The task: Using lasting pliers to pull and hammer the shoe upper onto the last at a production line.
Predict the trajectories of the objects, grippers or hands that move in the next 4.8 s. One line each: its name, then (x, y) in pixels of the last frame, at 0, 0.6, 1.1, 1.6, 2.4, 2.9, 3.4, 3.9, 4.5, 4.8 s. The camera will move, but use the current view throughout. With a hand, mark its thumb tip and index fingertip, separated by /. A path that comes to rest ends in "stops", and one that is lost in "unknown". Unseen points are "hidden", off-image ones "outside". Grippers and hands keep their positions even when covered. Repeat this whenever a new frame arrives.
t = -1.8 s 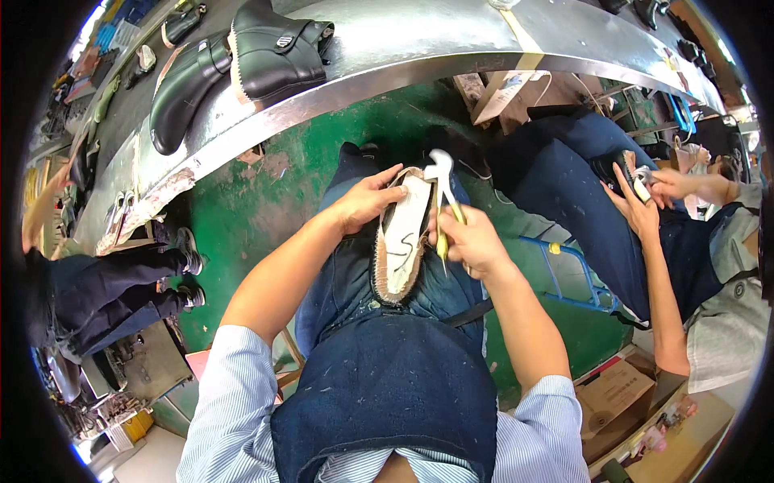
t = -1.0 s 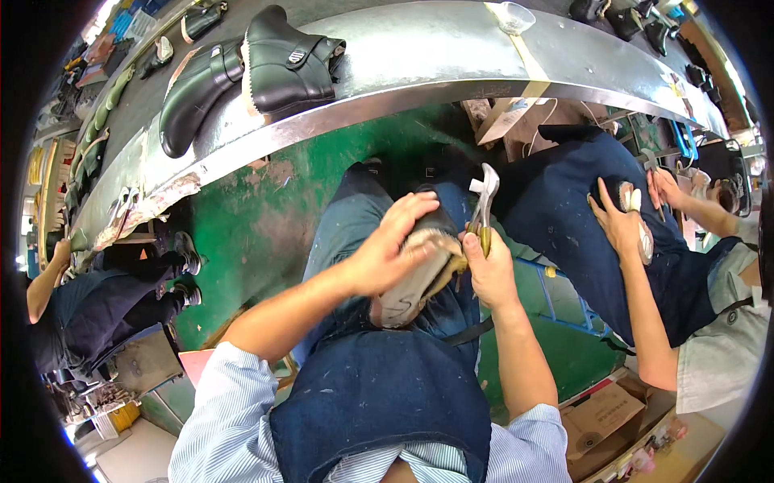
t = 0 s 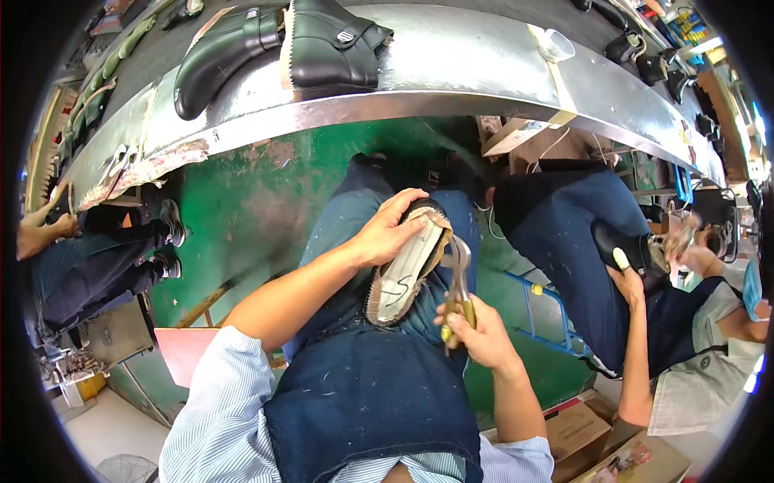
yellow-handled lasting pliers: (457, 287) (445, 265) (437, 233) (435, 260) (443, 256) (481, 246) (462, 215) (461, 249) (460, 209) (455, 229)
black ankle boot on a last: (408, 263) (409, 264) (396, 255) (399, 254) (406, 258) (408, 262) (409, 262) (395, 274) (406, 256) (413, 257)
left hand: (421, 224)/(427, 197) (422, 222)/(423, 199) (403, 214)/(409, 187) (399, 215)/(417, 189) (406, 229)/(415, 191) (422, 225)/(430, 192) (409, 292)/(424, 231) (403, 324)/(405, 263) (395, 260)/(385, 218) (388, 251)/(396, 229)
right hand: (450, 312)/(447, 297) (443, 286)/(432, 276) (439, 258)/(443, 251) (433, 268)/(412, 266) (438, 272)/(429, 273) (463, 269)/(462, 261) (429, 286)/(439, 223) (427, 304)/(437, 255) (434, 232)/(436, 225) (424, 254)/(432, 246)

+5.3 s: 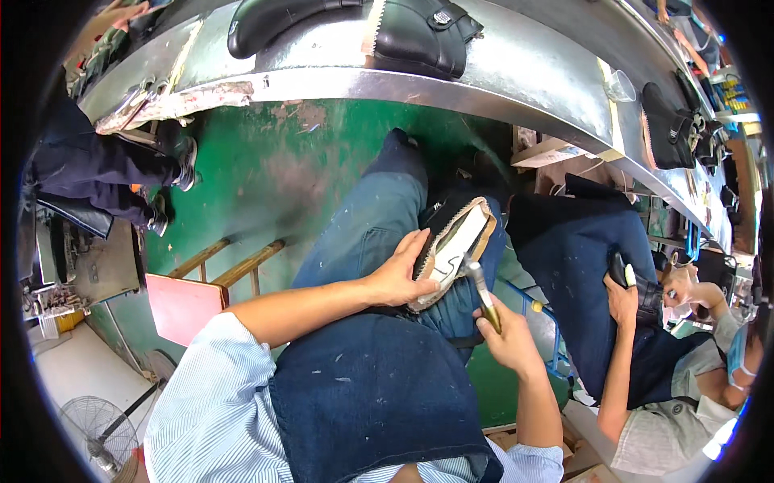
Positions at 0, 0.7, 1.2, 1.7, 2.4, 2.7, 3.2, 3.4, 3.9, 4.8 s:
yellow-handled lasting pliers: (481, 291) (488, 326) (455, 334) (509, 274) (468, 249) (453, 271) (552, 289) (503, 293) (466, 290) (476, 277)
black ankle boot on a last: (450, 248) (418, 274) (416, 275) (419, 267) (425, 267) (420, 269) (447, 238) (445, 255) (449, 246) (455, 242)
left hand: (437, 286)/(428, 229) (393, 287)/(420, 243) (397, 290)/(424, 246) (405, 289)/(422, 241) (418, 293)/(420, 251) (416, 295)/(418, 254) (443, 220)/(454, 244) (436, 229)/(454, 254) (428, 296)/(422, 234) (437, 296)/(425, 231)
right hand: (480, 319)/(483, 295) (491, 360)/(485, 341) (486, 368)/(491, 331) (496, 322)/(512, 303) (466, 290)/(478, 267) (495, 289)/(495, 277) (525, 335)/(533, 304) (484, 324)/(487, 307) (483, 317)/(488, 286) (488, 314)/(491, 299)

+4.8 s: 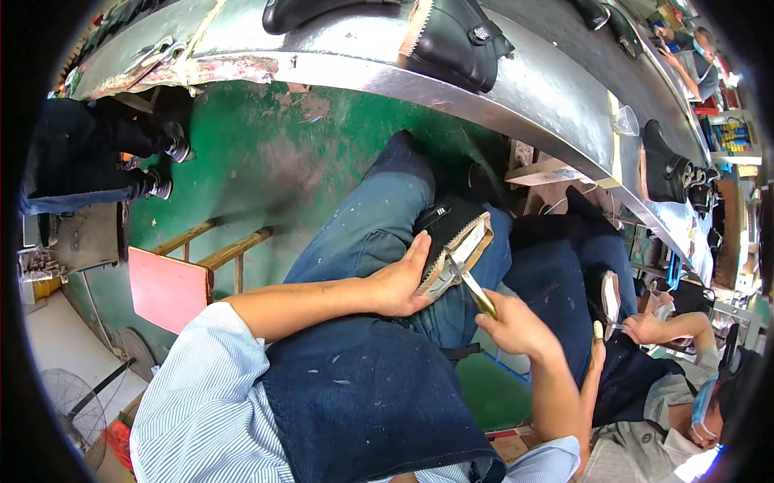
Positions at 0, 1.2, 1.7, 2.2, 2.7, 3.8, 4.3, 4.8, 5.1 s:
yellow-handled lasting pliers: (469, 283) (474, 266) (479, 241) (459, 277) (487, 315) (465, 292) (484, 285) (464, 279) (499, 286)
black ankle boot on a last: (451, 248) (452, 258) (447, 254) (444, 258) (468, 233) (452, 264) (464, 259) (466, 254) (471, 256)
left hand: (429, 299)/(422, 234) (448, 255)/(457, 223) (446, 271)/(461, 237) (418, 279)/(414, 245) (432, 258)/(459, 202) (442, 255)/(437, 235) (454, 276)/(453, 223) (449, 266)/(467, 227) (459, 266)/(483, 240)
right hand: (478, 320)/(481, 305) (472, 291)/(482, 272) (482, 264)/(484, 263) (461, 298)/(461, 295) (487, 326)/(471, 325) (465, 323)/(469, 314) (493, 306)/(509, 287) (450, 298)/(448, 292) (500, 299)/(484, 303)

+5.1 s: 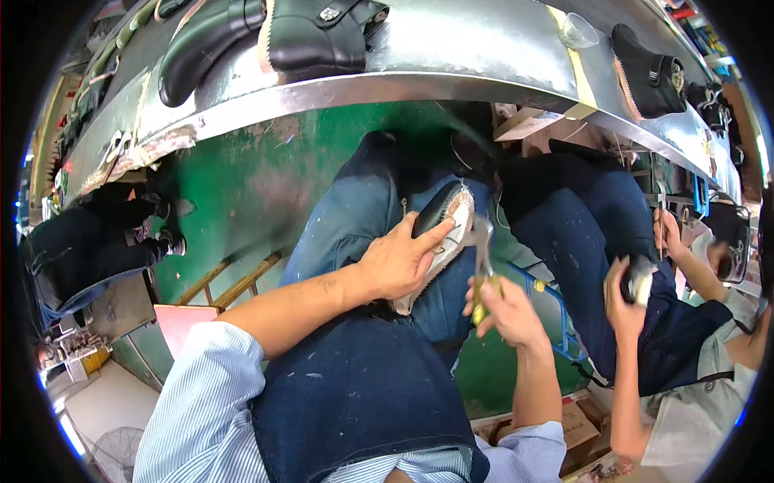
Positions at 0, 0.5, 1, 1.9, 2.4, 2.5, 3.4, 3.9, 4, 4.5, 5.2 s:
yellow-handled lasting pliers: (481, 266) (476, 232) (453, 272) (469, 289) (480, 253) (481, 240) (459, 264) (468, 280) (470, 285) (439, 301) (399, 241)
black ankle boot on a last: (435, 242) (436, 249) (431, 251) (513, 7) outside stops
black ankle boot on a last: hidden hidden hidden outside outside outside outside (429, 257) (428, 267) (370, 260) (352, 251)
left hand: (431, 254)/(452, 220) (432, 255)/(426, 208) (409, 292)/(407, 232) (543, 24)/(518, 22) outside outside (161, 38)/outside (416, 293)/(400, 238) (447, 275)/(438, 207) (374, 243)/(392, 191) (355, 217)/(362, 178)
right hand: (483, 281)/(470, 288) (475, 255)/(472, 269) (455, 295)/(464, 290) (477, 295)/(457, 303) (488, 261)/(464, 271) (492, 249)/(467, 259) (470, 269)/(446, 281) (474, 286)/(451, 288) (472, 292)/(452, 294) (426, 336)/(426, 316) (401, 271)/(402, 257)

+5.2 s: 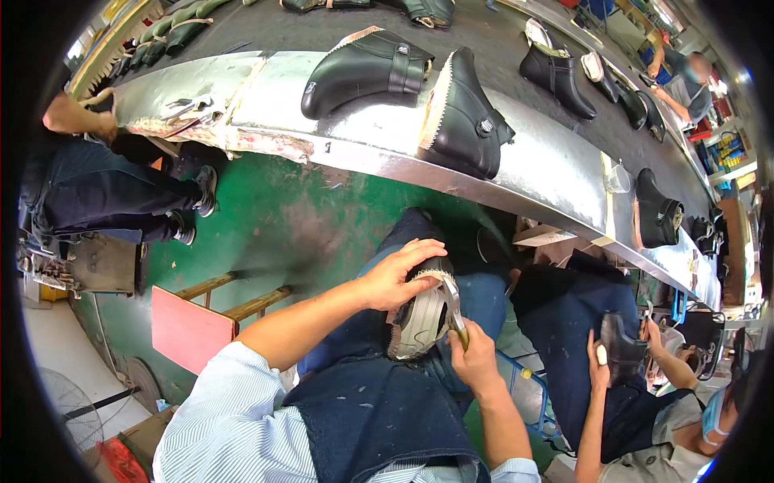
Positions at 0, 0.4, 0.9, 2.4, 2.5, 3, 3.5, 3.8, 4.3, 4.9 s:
yellow-handled lasting pliers: (455, 310) (471, 331) (474, 303) (489, 363) (487, 363) (491, 393) (500, 369) (478, 354) (465, 349) (488, 369)
black ankle boot on a last: (421, 310) (425, 308) (431, 309) (450, 326) (451, 325) (447, 337) (446, 322) (429, 320) (416, 309) (430, 322)
left hand: (432, 284)/(447, 254) (434, 276)/(446, 250) (434, 290)/(445, 247) (423, 338)/(445, 300) (422, 339)/(444, 302) (413, 344)/(437, 315) (413, 327)/(448, 295) (409, 324)/(439, 291) (394, 313)/(432, 284) (403, 319)/(436, 291)
right hand: (451, 334)/(454, 324) (465, 367)/(459, 357) (463, 329)/(467, 320) (489, 400)/(481, 388) (489, 399)/(479, 388) (508, 426)/(510, 417) (517, 391)/(522, 377) (489, 371)/(496, 353) (468, 366)/(479, 348) (490, 406)/(484, 397)

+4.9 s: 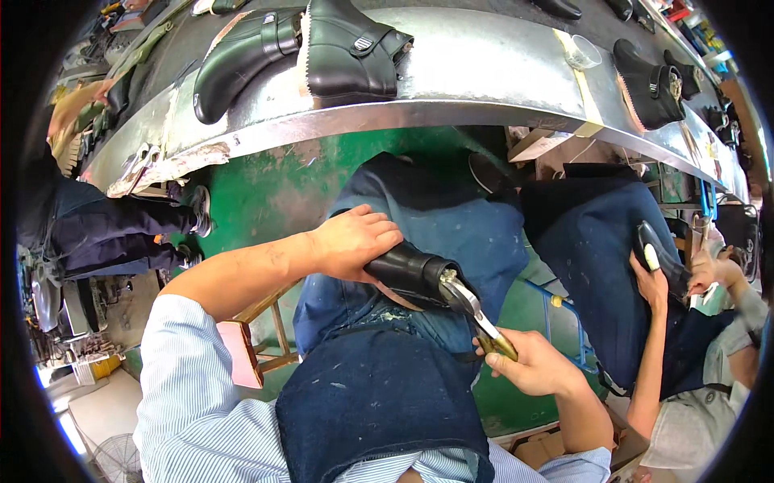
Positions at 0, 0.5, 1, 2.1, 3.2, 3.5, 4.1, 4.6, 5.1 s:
yellow-handled lasting pliers: (479, 318) (461, 314) (460, 306) (437, 322) (474, 305) (463, 278) (461, 280) (449, 277) (478, 268)
black ankle boot on a last: (409, 274) (403, 276) (402, 280) (395, 281) (446, 247) (444, 249) (451, 252) (449, 243) (449, 244)
left hand: (376, 278)/(400, 240) (364, 288)/(385, 247) (365, 290)/(387, 251) (364, 286)/(388, 245) (433, 284)/(424, 251) (438, 308)/(413, 246) (443, 312)/(416, 248) (414, 243)/(417, 235) (432, 255)/(426, 226)
right hand: (487, 362)/(482, 351) (470, 357)/(472, 345) (466, 347)/(475, 339) (448, 341)/(453, 321) (484, 332)/(490, 305) (494, 297)/(488, 270) (492, 302)/(484, 265) (460, 311)/(462, 293) (492, 301)/(497, 263)

